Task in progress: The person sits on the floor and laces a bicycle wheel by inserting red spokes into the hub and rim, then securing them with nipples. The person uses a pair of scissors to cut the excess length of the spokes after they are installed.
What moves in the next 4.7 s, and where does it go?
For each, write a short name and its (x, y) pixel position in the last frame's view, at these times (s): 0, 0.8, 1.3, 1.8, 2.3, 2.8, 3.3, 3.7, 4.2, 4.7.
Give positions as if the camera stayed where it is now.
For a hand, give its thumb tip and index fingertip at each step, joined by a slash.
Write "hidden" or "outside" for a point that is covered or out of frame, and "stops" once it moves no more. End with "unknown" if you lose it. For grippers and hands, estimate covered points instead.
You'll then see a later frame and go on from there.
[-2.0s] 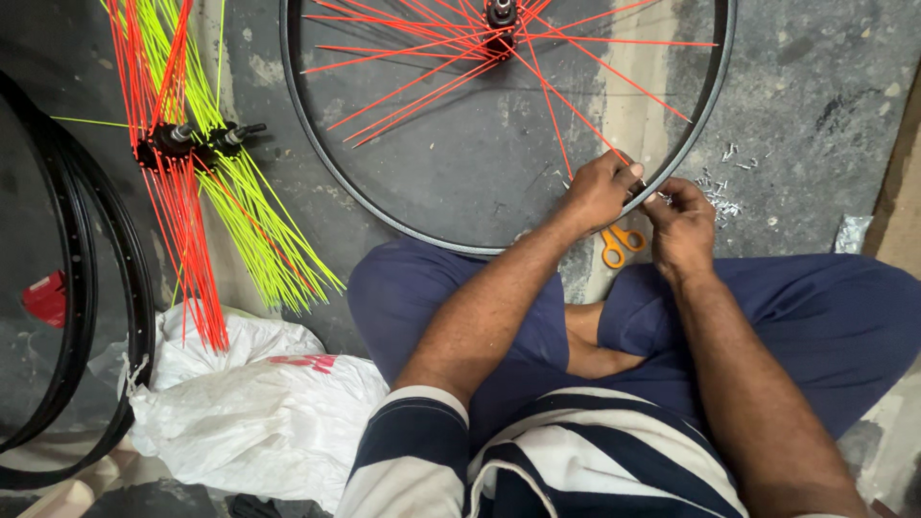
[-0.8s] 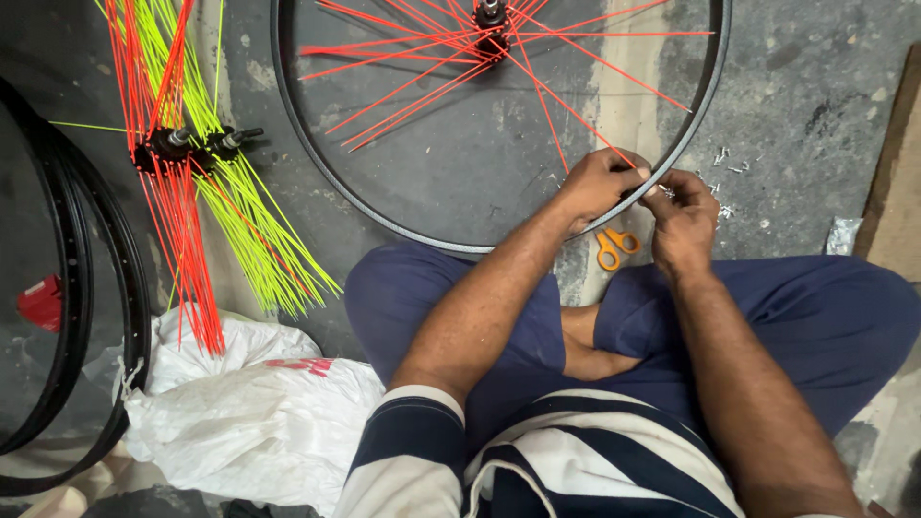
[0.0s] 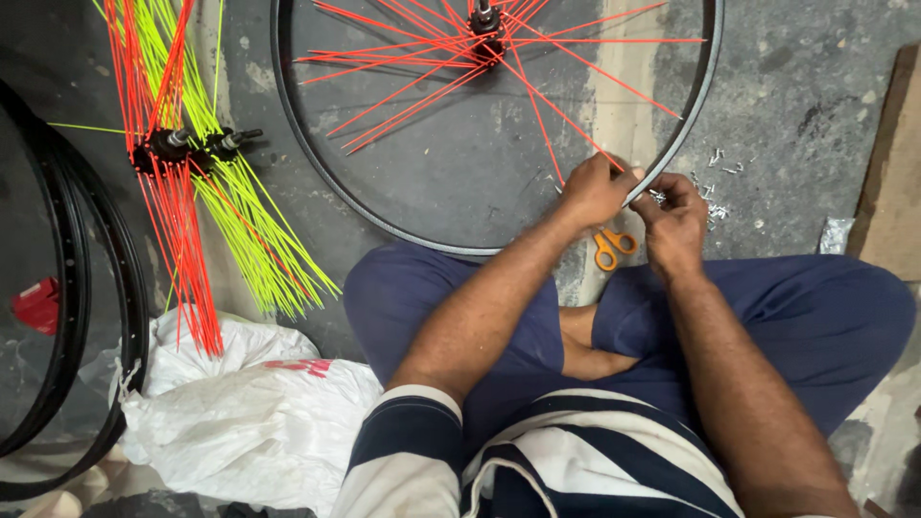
bicycle wheel with red spokes: (492, 46) (493, 42) (495, 40) (499, 38) (494, 41) (508, 29) (496, 47) stops
handful of silver spoke nipples: (658, 197) hidden hidden hidden hidden (693, 168) (679, 185) (668, 200) (655, 218) (655, 216)
left hand: (641, 172)/(625, 176) (639, 173)/(622, 176) (641, 174)/(632, 173) (645, 170)/(637, 166) (641, 169)/(622, 175) (626, 183)/(624, 184) stops
right hand: (633, 193)/(644, 184) (654, 196)/(653, 194) (655, 196)/(653, 190) (654, 185)/(651, 175) (655, 183)/(648, 172) (695, 140)/(689, 129) (653, 215)/(653, 205) (637, 209)/(647, 199) stops

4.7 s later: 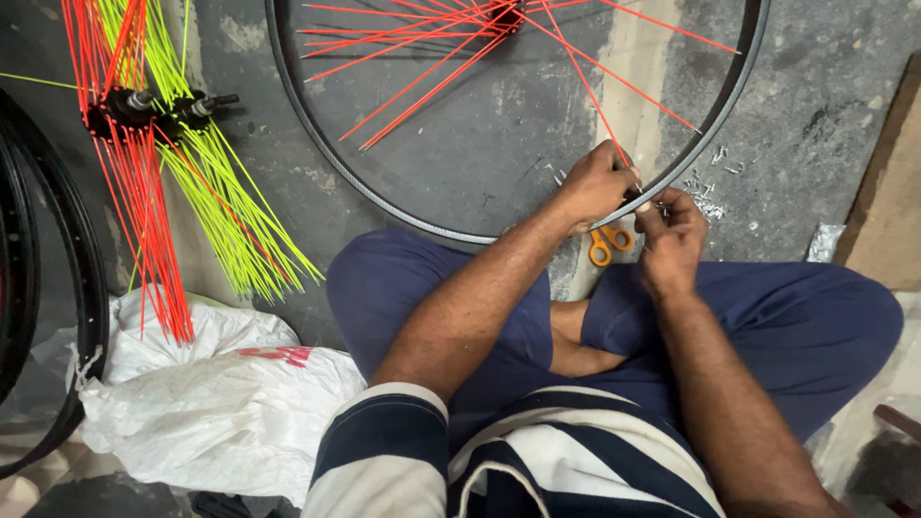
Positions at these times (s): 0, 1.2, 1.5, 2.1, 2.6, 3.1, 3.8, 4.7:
bicycle wheel with red spokes: (508, 20) (506, 7) (509, 3) outside outside outside stops
handful of silver spoke nipples: (662, 211) hidden hidden hidden hidden (641, 206) (645, 202) (647, 199)
left hand: (634, 175)/(621, 173) (633, 175)/(617, 156) (634, 172)/(618, 148) (638, 157)/(619, 139) (630, 175)/(628, 165) (638, 169)/(630, 164) stops
right hand: (638, 203)/(648, 197) (635, 193)/(640, 183) (637, 189)/(644, 178) (634, 187)/(640, 176) (643, 185)/(634, 171) (644, 182)/(639, 168) (654, 177)/(647, 169) (660, 169)/(651, 168)

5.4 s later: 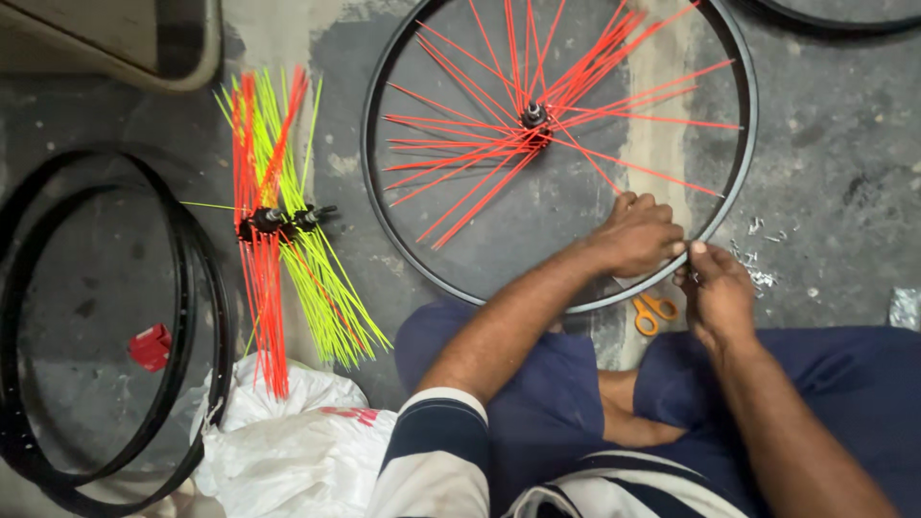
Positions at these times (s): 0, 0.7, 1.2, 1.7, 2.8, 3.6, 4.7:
bicycle wheel with red spokes: (550, 129) (546, 129) (546, 145) (567, 150) (581, 158) (563, 158) (562, 160)
left hand: (677, 255)/(674, 247) (671, 253)/(673, 243) (671, 248)/(671, 237) (497, 171)/(494, 166) (505, 159)/(509, 150) (474, 210)/(460, 190) (637, 281)/(640, 285)
right hand: (698, 246)/(687, 246) (692, 247)/(678, 248) (668, 271)/(664, 271) (654, 279)/(656, 279) (671, 282)/(674, 287) (666, 274)/(665, 278) (690, 263)/(691, 257)

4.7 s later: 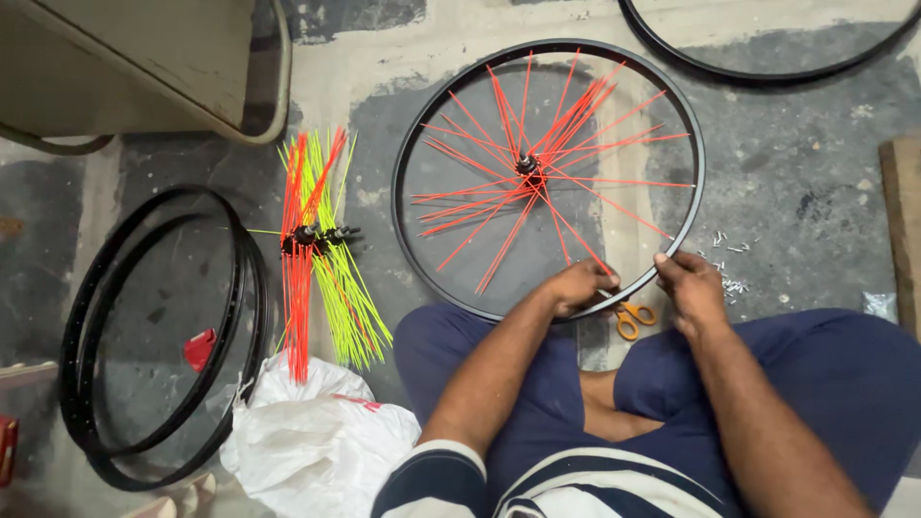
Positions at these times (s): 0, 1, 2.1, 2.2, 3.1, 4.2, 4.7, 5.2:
bicycle wheel with red spokes: (544, 176) (544, 153) (538, 156) (539, 156) (545, 148) (533, 169) stops
left hand: (615, 281)/(620, 285) (639, 248)/(634, 253) (634, 249)/(628, 245) (634, 249)/(628, 245) (642, 261)/(638, 263) (620, 259)/(602, 275) (619, 263)/(605, 281) (623, 265)/(610, 275)
right hand: (660, 261)/(662, 258) (673, 265)/(674, 258) (641, 270)/(645, 266) (640, 269)/(646, 266) (643, 272)/(649, 263) (638, 284)/(635, 277) stops

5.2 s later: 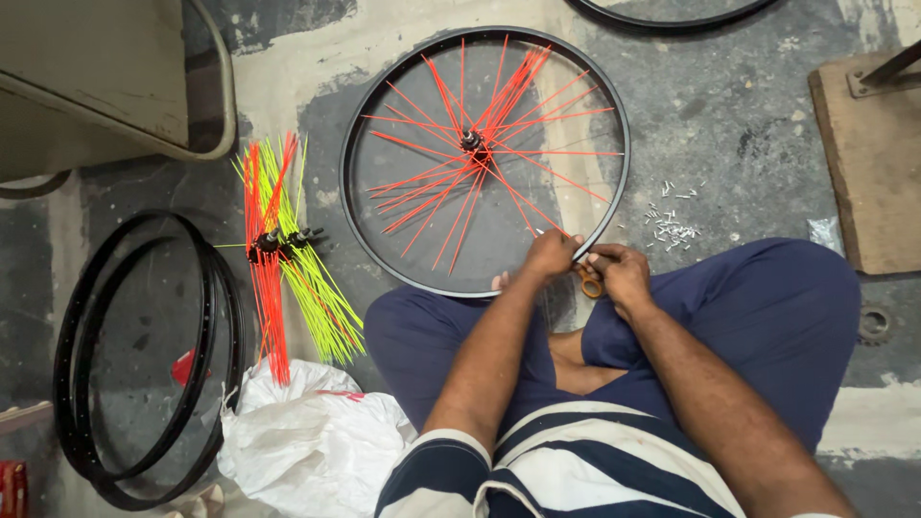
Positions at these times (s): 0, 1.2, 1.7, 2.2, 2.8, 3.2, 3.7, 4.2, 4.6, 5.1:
left hand: (580, 240)/(570, 251) (572, 235)/(554, 241) (546, 215)/(534, 205) (559, 208)/(559, 219) (595, 219)/(591, 218) stops
right hand: (593, 257)/(590, 251) (586, 256)/(584, 251) (590, 256)/(589, 251) (595, 244)/(593, 241) (611, 239)/(615, 232) (607, 241)/(612, 233) (604, 234)/(606, 227) (603, 239)/(605, 234) stops

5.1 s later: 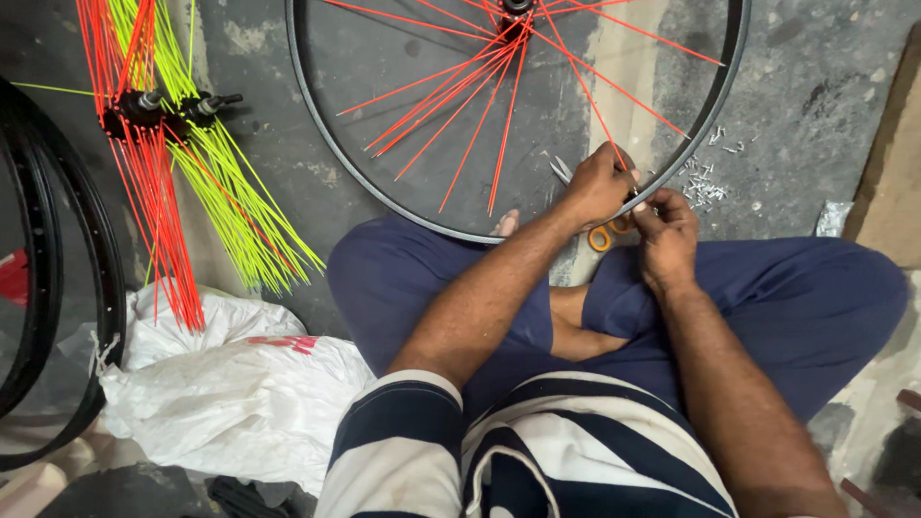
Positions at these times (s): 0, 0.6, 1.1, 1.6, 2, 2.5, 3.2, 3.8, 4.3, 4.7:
bicycle wheel with red spokes: (517, 22) (517, 15) (517, 20) (526, 16) (518, 20) (529, 21) (529, 37) (530, 29) (523, 28) (523, 32)
handful of silver spoke nipples: hidden hidden hidden hidden (650, 207) (652, 210) (642, 215) (640, 212) (638, 213) (632, 220)
left hand: (635, 173)/(624, 169) (635, 180)/(612, 165) (638, 179)/(618, 158) (635, 197)/(640, 177) (641, 188)/(648, 175) (647, 208)/(656, 171) (634, 213)/(645, 180) (635, 213)/(648, 174) (631, 204)/(643, 176) (634, 204)/(642, 179)
right hand: (637, 204)/(644, 198) (636, 199)/(645, 194) (636, 198)/(645, 191) (635, 199)/(641, 192) (632, 202)/(641, 191) (632, 208)/(644, 193) (622, 215)/(634, 199) (618, 213)/(635, 194) (617, 215)/(630, 196) (634, 206)/(635, 191)

